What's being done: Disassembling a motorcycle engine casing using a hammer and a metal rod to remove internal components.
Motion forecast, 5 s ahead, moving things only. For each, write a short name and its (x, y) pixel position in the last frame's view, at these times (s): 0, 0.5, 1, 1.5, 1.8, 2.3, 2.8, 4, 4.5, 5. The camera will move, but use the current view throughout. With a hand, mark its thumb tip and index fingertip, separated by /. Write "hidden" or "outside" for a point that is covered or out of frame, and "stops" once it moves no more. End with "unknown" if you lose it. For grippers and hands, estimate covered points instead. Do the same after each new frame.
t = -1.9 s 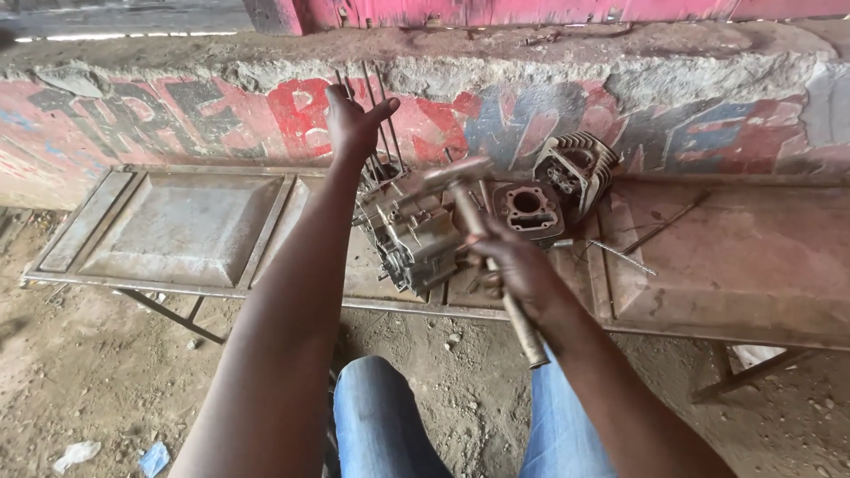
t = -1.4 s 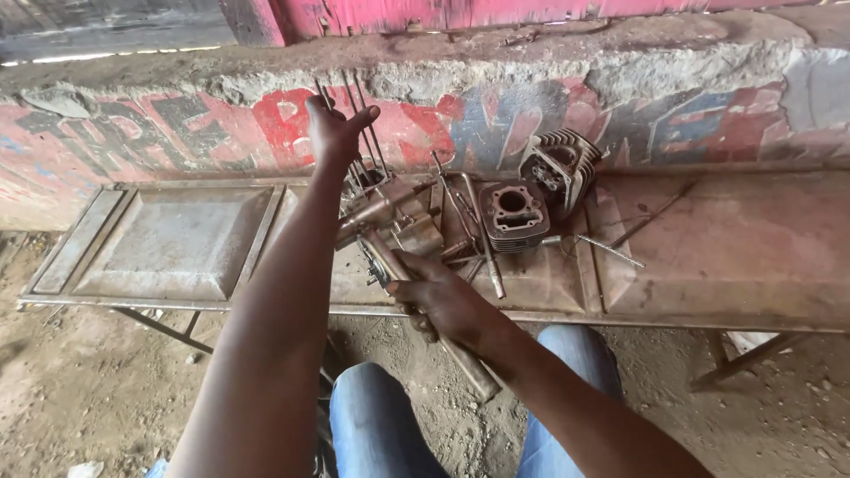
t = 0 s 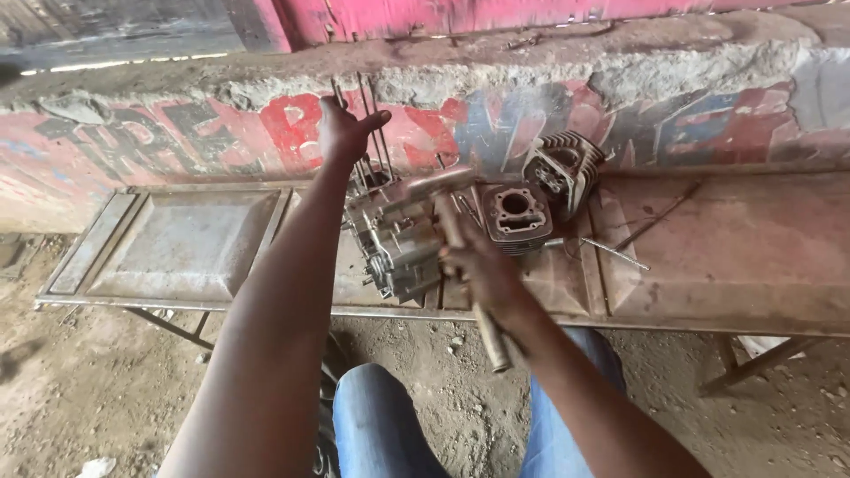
metal hammer: (456, 239) (460, 240) (554, 215) (478, 248) (582, 283) (656, 333) (606, 328) (590, 252) (578, 261) (583, 234)
left hand: (391, 117)/(341, 108) (392, 115)/(342, 108) (395, 117)/(346, 107) (393, 120)/(346, 113) (382, 117)/(335, 111) (354, 117)/(310, 120) (349, 162)/(327, 160) (406, 200)/(337, 166) (405, 202)/(351, 175) (344, 168)/(319, 163)
right hand: (444, 258)/(459, 216) (442, 254)/(445, 234) (537, 207)/(547, 176) (459, 263)/(474, 217) (567, 291)/(570, 246) (645, 335)/(641, 294) (597, 333)/(582, 293) (575, 250)/(600, 227) (557, 266)/(596, 240) (362, 132)/(371, 117)

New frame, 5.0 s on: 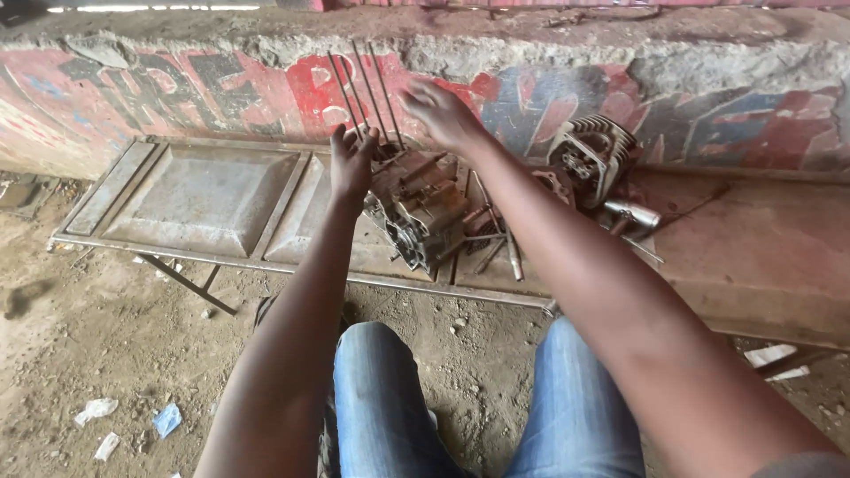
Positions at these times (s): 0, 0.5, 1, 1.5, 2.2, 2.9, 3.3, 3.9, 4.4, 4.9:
engine crankcase with long studs: (417, 210) (422, 210) (435, 213) (443, 206) (452, 190) (449, 193) (452, 194) (443, 191) (436, 199) (429, 206)
left hand: (373, 131)/(346, 125) (393, 114)/(365, 89) (449, 107)/(448, 113) (458, 27)/(465, 48) (487, 37)/(492, 62) (420, 114)/(430, 133) (418, 123)/(427, 141) (493, 31)/(497, 60) (480, 32)/(485, 61) (464, 52)/(478, 69)
right hand: (398, 92)/(405, 80) (401, 52)/(399, 83) (479, 55)/(468, 88) (487, 64)/(470, 90) (511, 68)/(488, 97) (502, 72)/(483, 102) (505, 72)/(488, 101) (502, 66)/(473, 96) (473, 84)/(455, 123) (453, 102)/(439, 136)

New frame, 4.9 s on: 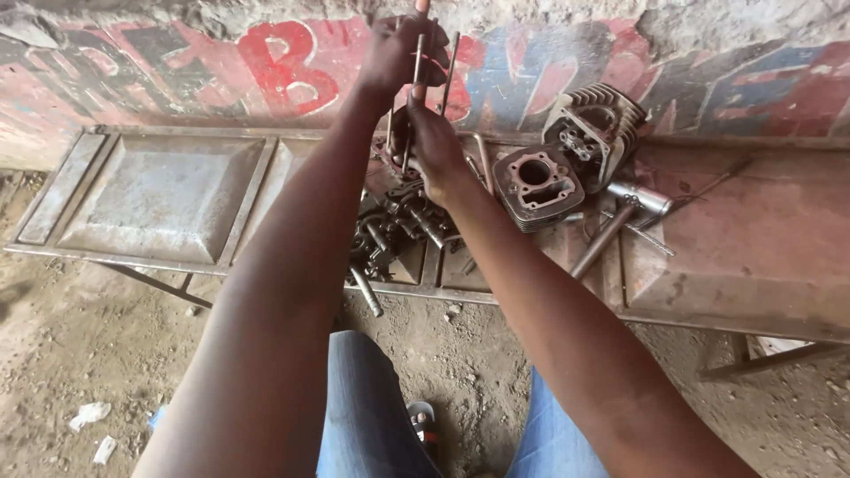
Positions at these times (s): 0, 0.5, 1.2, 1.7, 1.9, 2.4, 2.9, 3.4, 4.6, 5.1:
engine crankcase with long studs: (396, 219) (373, 215) (369, 201) (370, 202) (370, 202) (369, 204) (376, 200) stops
left hand: (426, 25)/(446, 45) (358, 137)/(335, 125) (336, 135)/(347, 156) (338, 131)/(345, 155) stops
right hand: (416, 91)/(401, 134) (407, 74)/(392, 123) (411, 198)/(424, 191) (423, 180)/(421, 186) (404, 195)/(412, 172) (399, 185)/(430, 195) (418, 215)/(437, 185) (413, 212)/(435, 188) (364, 194)/(382, 221) (357, 195)/(378, 225)

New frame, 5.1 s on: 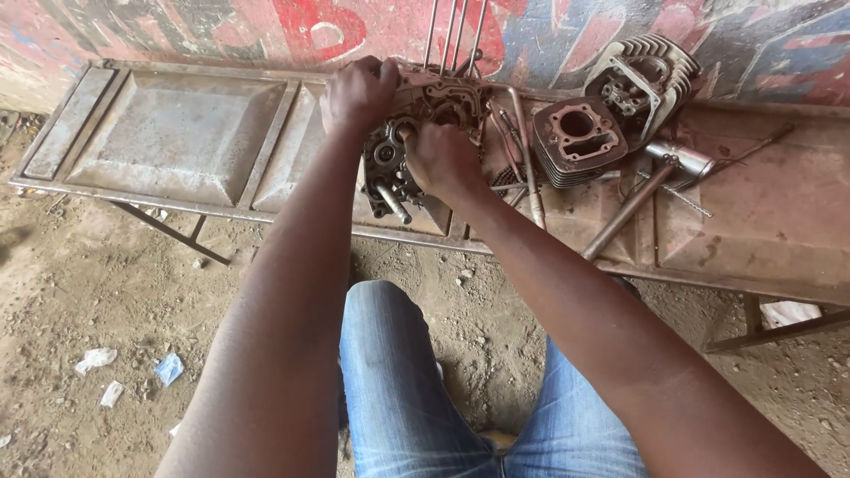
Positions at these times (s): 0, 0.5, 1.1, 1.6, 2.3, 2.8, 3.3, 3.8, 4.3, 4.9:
engine crankcase with long studs: (414, 135) (417, 138) (423, 137) (418, 138) (416, 132) (414, 136) (414, 136) (428, 155) (420, 147) (424, 142)
left hand: (389, 61)/(386, 89) (389, 65)/(392, 87) (397, 65)/(391, 83) (395, 65)/(392, 81) (387, 59)/(387, 93) (388, 61)/(389, 93) (387, 60)/(391, 91) (400, 127)/(403, 112) (387, 121)/(394, 112) (384, 115)/(390, 106)
right hand: (400, 131)/(420, 165) (403, 127)/(418, 130) (407, 139)/(419, 153) (406, 150)/(414, 139) (399, 126)/(410, 142) (414, 136)/(411, 159) (400, 126)/(416, 133) (452, 200)/(450, 191) (438, 196)/(452, 186) (438, 196)/(451, 187)

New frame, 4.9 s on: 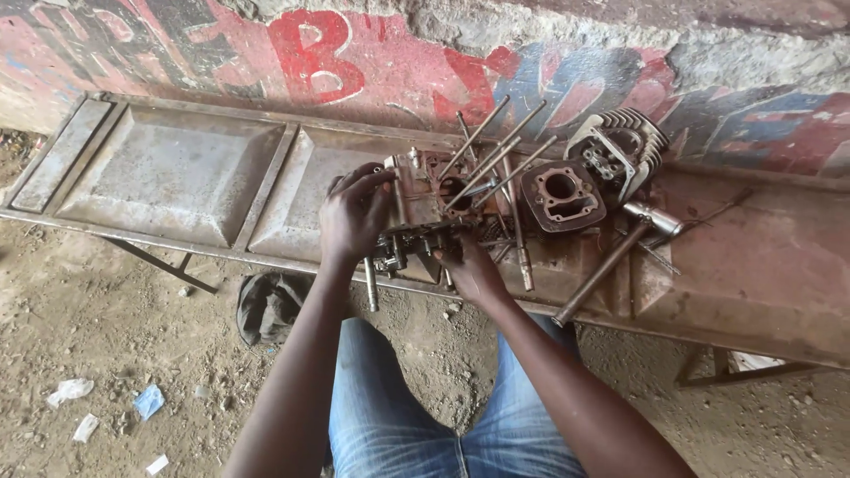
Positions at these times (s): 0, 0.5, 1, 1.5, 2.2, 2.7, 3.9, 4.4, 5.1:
engine crankcase with long studs: (422, 207) (424, 211) (420, 227) (413, 229) (421, 223) (419, 215) (428, 229) (425, 224) (424, 215)
left hand: (387, 188)/(393, 179) (387, 192)/(394, 183) (472, 192)/(457, 168) (498, 202)/(462, 187) (479, 185)/(459, 176) (478, 192)/(465, 173) (528, 111)/(507, 126) (520, 103)/(513, 119) (425, 159)/(420, 167)
right hand: (433, 254)/(445, 243) (441, 251)/(450, 243) (437, 260)/(451, 247) (439, 266)/(450, 248) (531, 145)/(509, 151) (531, 136)/(506, 158) (546, 126)/(537, 122) (541, 90)/(527, 118) (567, 115)/(519, 99)

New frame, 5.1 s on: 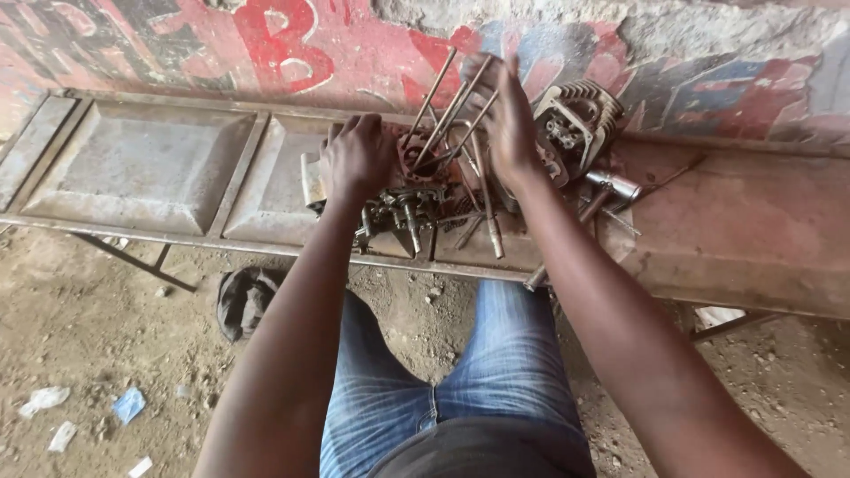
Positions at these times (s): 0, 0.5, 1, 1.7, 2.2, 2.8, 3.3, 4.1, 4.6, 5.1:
L-shaped metal socket rod: (486, 194) (483, 181) (482, 168) (518, 241) (502, 267) (477, 250) (473, 240) (459, 215) (511, 230) (512, 196)
right hand: (511, 67)/(469, 58) (475, 240)/(495, 223) (491, 189)/(487, 203) (557, 319)/(528, 333) (532, 302)/(505, 319) (497, 273)/(474, 295) (488, 268)/(473, 246) (465, 252)/(450, 239) (538, 320)/(527, 266) (504, 233)/(516, 204)

